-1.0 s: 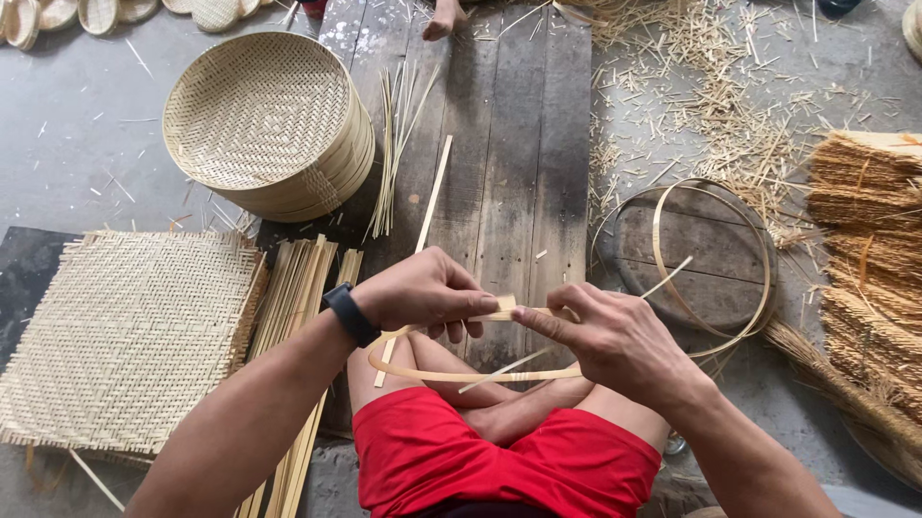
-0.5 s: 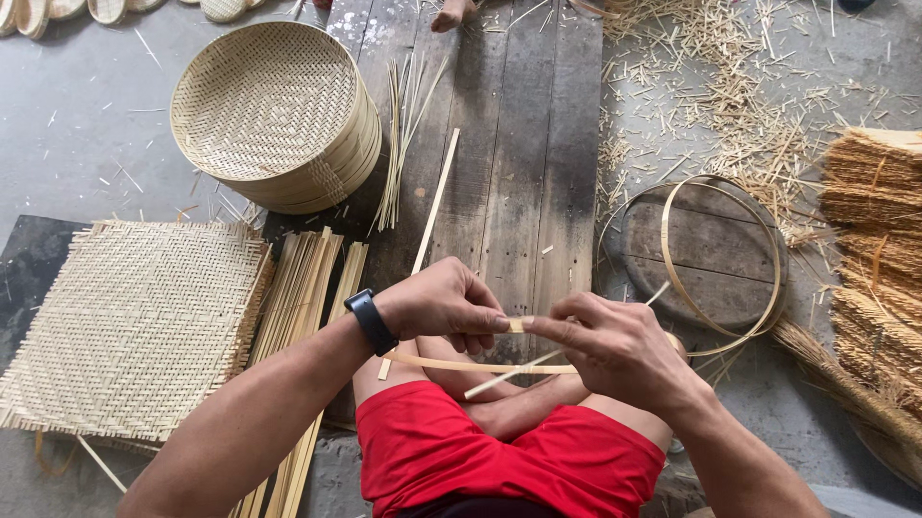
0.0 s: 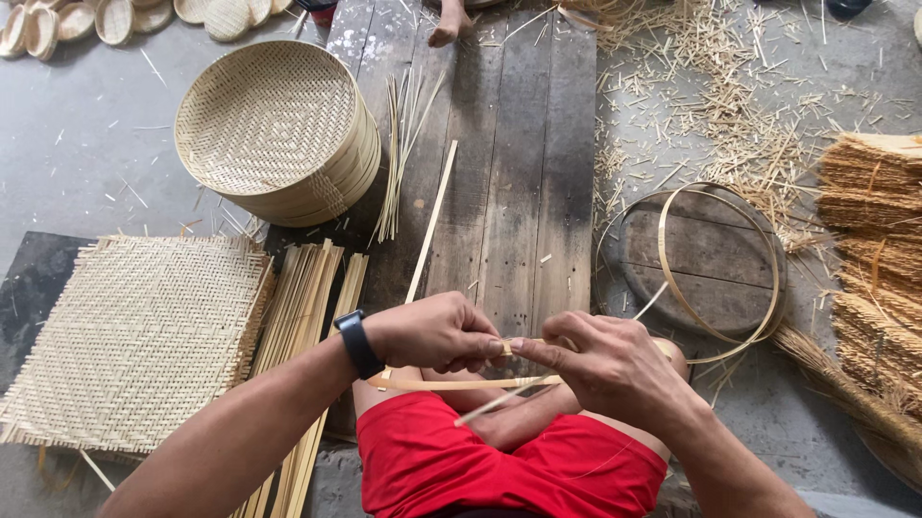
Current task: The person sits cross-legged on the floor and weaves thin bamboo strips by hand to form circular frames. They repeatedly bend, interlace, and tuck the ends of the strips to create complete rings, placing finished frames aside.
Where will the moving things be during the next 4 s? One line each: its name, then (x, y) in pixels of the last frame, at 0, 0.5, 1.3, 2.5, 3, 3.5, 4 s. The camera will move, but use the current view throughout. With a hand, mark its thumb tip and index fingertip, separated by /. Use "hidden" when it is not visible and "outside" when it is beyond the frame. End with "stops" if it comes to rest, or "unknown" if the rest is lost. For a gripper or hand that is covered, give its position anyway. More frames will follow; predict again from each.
bamboo strip hoop: (504, 366) (499, 370) (534, 348) (526, 239) (525, 239) (531, 244) (562, 284)
thin bamboo binding strip: (568, 366) (587, 334) hidden (535, 323) (539, 321) (537, 325) (511, 330)
left hand: (499, 347)/(496, 367) (480, 342)/(501, 356) (469, 355)/(494, 366) (484, 319)/(501, 313) (482, 318)/(500, 311) (486, 319)/(500, 329) (494, 354)/(500, 367)
right hand: (552, 363)/(523, 341) (577, 342)/(594, 322) (664, 290)/(635, 289) (554, 337)/(552, 335) (552, 334)/(548, 324) (553, 339)/(549, 327) (507, 323)/(506, 321)

